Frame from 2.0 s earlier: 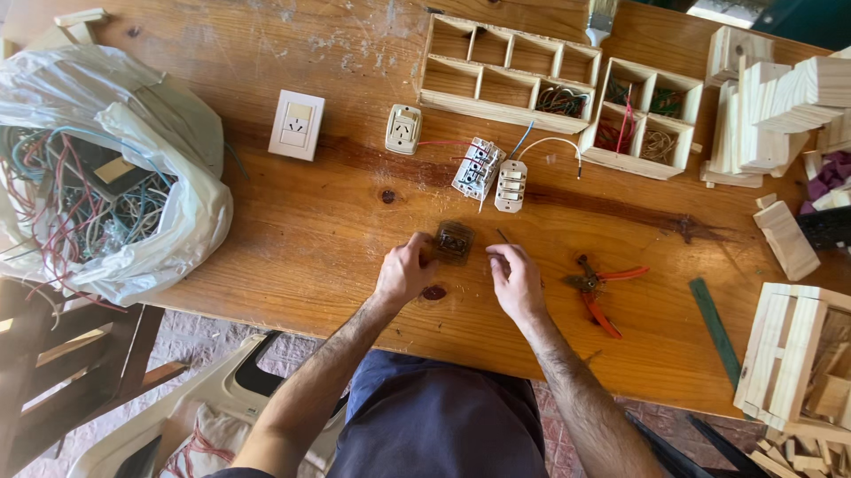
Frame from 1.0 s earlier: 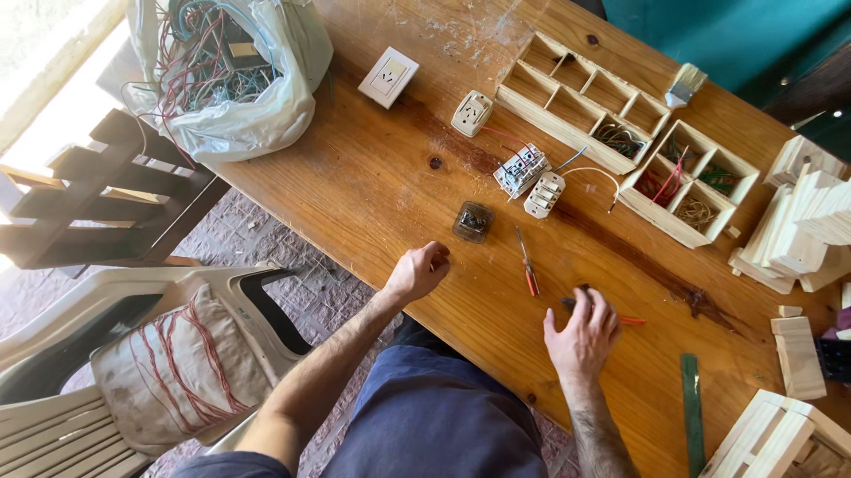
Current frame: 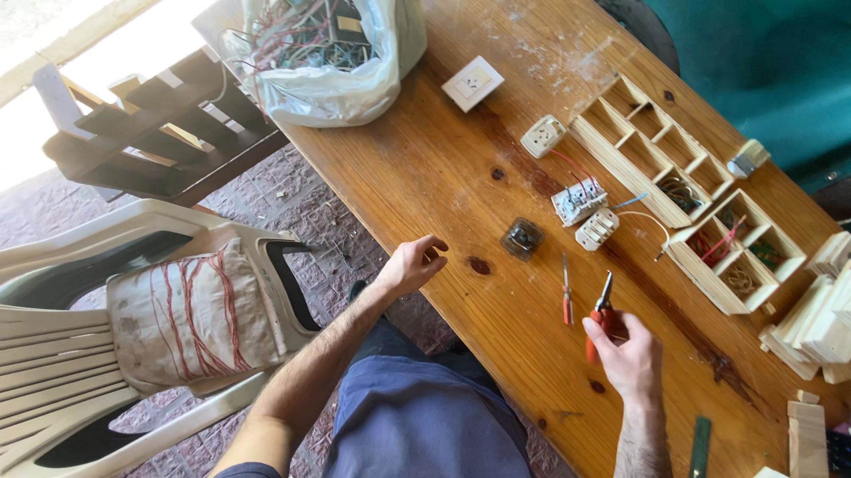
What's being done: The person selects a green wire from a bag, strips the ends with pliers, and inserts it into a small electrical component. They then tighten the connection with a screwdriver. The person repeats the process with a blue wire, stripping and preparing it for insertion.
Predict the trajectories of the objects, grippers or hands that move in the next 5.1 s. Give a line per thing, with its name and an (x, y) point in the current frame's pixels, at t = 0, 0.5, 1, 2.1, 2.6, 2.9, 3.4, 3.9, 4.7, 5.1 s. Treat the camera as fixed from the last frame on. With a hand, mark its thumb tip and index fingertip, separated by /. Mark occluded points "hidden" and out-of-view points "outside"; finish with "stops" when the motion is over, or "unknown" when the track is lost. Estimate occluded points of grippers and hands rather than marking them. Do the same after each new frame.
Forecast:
orange-handled cutting pliers: (600, 312) (463, 222) (410, 148) (381, 128) (388, 127) (368, 126) (326, 80) (334, 83) (321, 85) (325, 89)
blue wire: hidden hidden hidden hidden hidden hidden (282, 58) (283, 84) (295, 77) (296, 80)
left hand: (444, 260)/(445, 252) (363, 192)/(368, 180) (296, 126)/(300, 117) (315, 94)/(315, 84) (308, 94)/(301, 91) (295, 78)/(296, 81) (303, 115)/(301, 128) (293, 145)/(294, 146) (307, 129)/(308, 132) (312, 130)/(317, 127)
right hand: (588, 323)/(598, 318) (479, 234)/(459, 225) (428, 152)/(413, 142) (384, 140)/(387, 133) (388, 132)/(388, 134) (360, 141)/(364, 140) (323, 86)/(320, 94) (326, 92)/(332, 99) (311, 99)/(319, 96) (317, 105)/(323, 101)

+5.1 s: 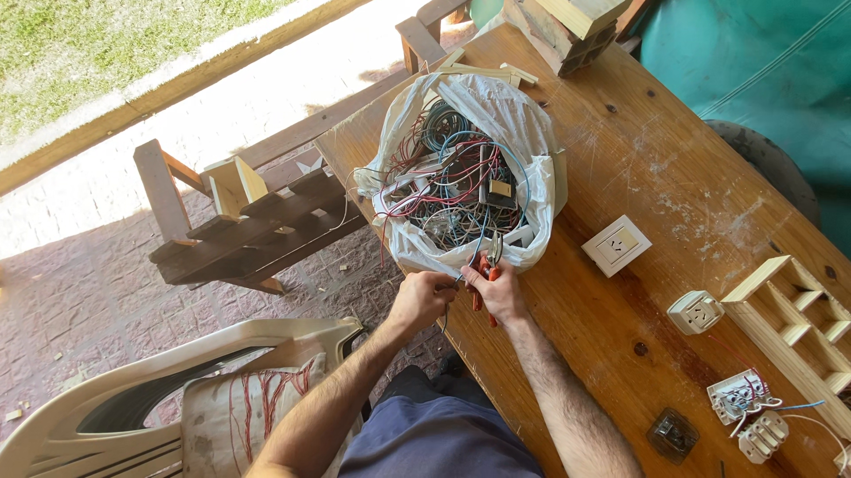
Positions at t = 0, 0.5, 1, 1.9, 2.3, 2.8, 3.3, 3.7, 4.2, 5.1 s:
orange-handled cutting pliers: (488, 267) (504, 267) (509, 293) (514, 305) (511, 306) (511, 307) (513, 306) (520, 296) (512, 287) (511, 311)
green wire: hidden hidden hidden hidden hidden hidden hidden (489, 268) (486, 309) (483, 326)
blue wire: (468, 266) (455, 255) (503, 245) (433, 255) (406, 259) stops
white plastic bag of wires: (461, 174) (461, 174) (463, 181) (468, 180) (468, 181) (469, 181) (470, 182) (469, 183) (463, 195) (460, 197)
left hand: (456, 295)/(459, 289) (438, 277)/(440, 270) (486, 261)/(496, 255) (492, 253)/(487, 251) (483, 238)/(495, 236) (488, 250)/(486, 249) (492, 259)/(489, 256) (479, 297)/(478, 297) (475, 354)/(471, 353) (479, 366)/(472, 361)
right hand: (463, 267)/(469, 260) (497, 276)/(507, 231) (514, 305)/(517, 270) (521, 320)/(521, 278) (519, 318)/(521, 276) (517, 321)/(520, 277) (519, 318)/(520, 276) (513, 305)/(520, 267) (493, 277)/(507, 261) (486, 311)/(499, 299)

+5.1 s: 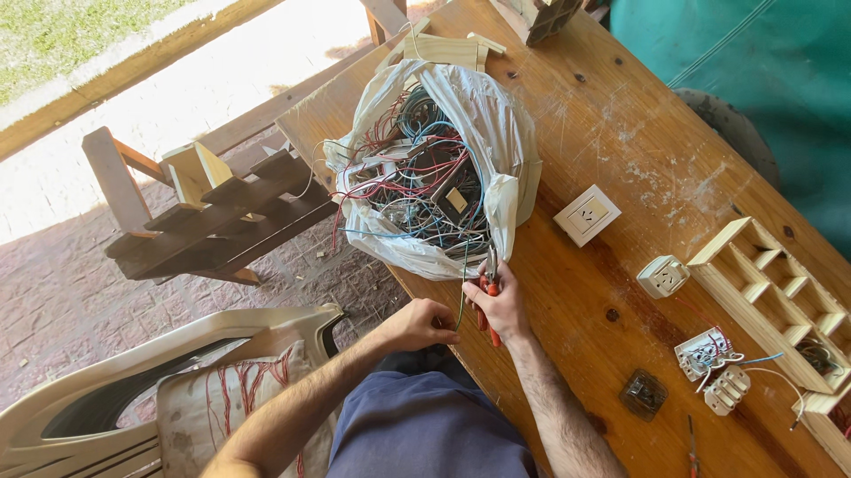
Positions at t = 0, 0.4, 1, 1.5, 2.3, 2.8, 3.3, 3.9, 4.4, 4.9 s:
orange-handled cutting pliers: (489, 283) (486, 282) (487, 299) (492, 309) (481, 306) (466, 306) (469, 307) (455, 289) stops
green wire: (463, 300) (460, 299) (455, 280) (450, 276) (450, 272) (443, 270) (441, 271) (442, 272) stops
left hand: (460, 340)/(453, 335) (457, 340)/(445, 332) (455, 299)/(459, 293) (447, 294)/(450, 291) (447, 287)/(449, 284) (436, 279)/(443, 278) (437, 280)/(441, 278) (441, 286)/(444, 286) stops
right hand: (465, 284)/(477, 272) (460, 287)/(473, 272) (469, 310)/(480, 280) (465, 311)/(468, 313) (480, 306)/(493, 323) (486, 311)/(450, 291) (452, 328)/(449, 320) (440, 306)/(456, 304) (447, 305)/(449, 296) (443, 302)/(439, 294)

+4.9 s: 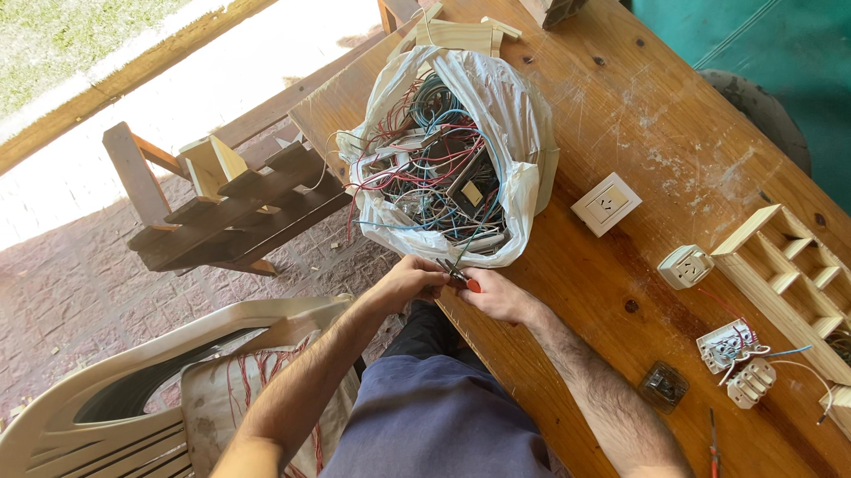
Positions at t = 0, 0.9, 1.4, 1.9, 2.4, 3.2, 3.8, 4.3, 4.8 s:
orange-handled cutting pliers: (463, 280) (461, 274) (470, 275) (507, 282) (546, 300) (626, 402) (728, 473) outside outside
green wire: (452, 268) (449, 267) (453, 268) (476, 275) (507, 277) (598, 374) (670, 453) (696, 465) (689, 468)
left hand: (449, 277)/(452, 279) (448, 274)/(452, 280) (456, 270)/(462, 274) (459, 277)/(476, 276) (507, 256)/(512, 255) (604, 344)/(604, 345) (651, 429)/(648, 428) (671, 443)/(670, 439) (672, 460)/(669, 456)
right hand: (456, 293)/(453, 285) (448, 285)/(459, 292) (453, 291)/(462, 283) (481, 282)/(481, 288) (514, 288)/(519, 284) (598, 390)/(594, 391) (700, 472)/(691, 463) outside/(719, 476) outside/(711, 470)

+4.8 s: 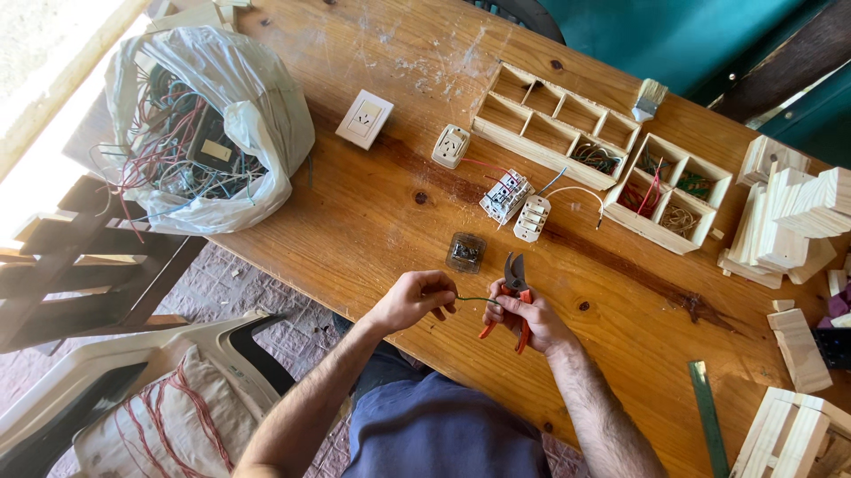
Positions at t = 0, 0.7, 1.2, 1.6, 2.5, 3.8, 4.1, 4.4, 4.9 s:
orange-handled cutting pliers: (513, 292) (489, 298) (482, 309) (488, 303) stops
green wire: (473, 299) (457, 292) (456, 298) (459, 285) (470, 273) (458, 283) stops
left hand: (456, 298)/(457, 297) (439, 281)/(448, 271) (449, 282)/(452, 279) (461, 281)/(461, 269) (464, 285)/(462, 259) (470, 290)/(471, 284) (464, 288)/(473, 289) (470, 293)/(469, 288) (470, 296)/(463, 290)
right hand: (498, 297)/(493, 293) (472, 305)/(467, 298) (466, 316)/(457, 306) (470, 307)/(463, 299) (471, 303)/(481, 297) (468, 305)/(475, 290) (470, 304)/(477, 290) stops

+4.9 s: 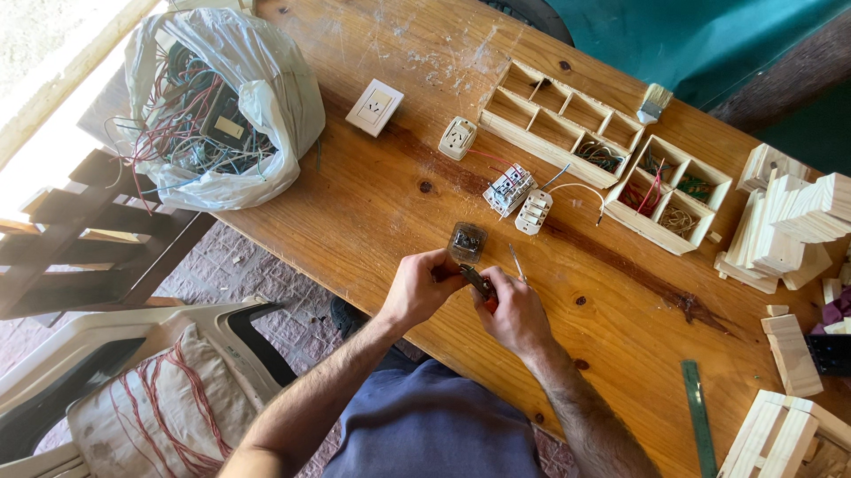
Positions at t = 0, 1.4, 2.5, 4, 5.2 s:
orange-handled cutting pliers: (481, 285) (484, 291) (486, 293) (539, 276) (564, 273)
green wire: (455, 272) (454, 275) (460, 275) (465, 261) (476, 270)
right hand: (466, 293)/(478, 282) (470, 297)/(482, 290) (467, 300)/(479, 296) (540, 290)/(546, 274) (479, 267)/(481, 264)

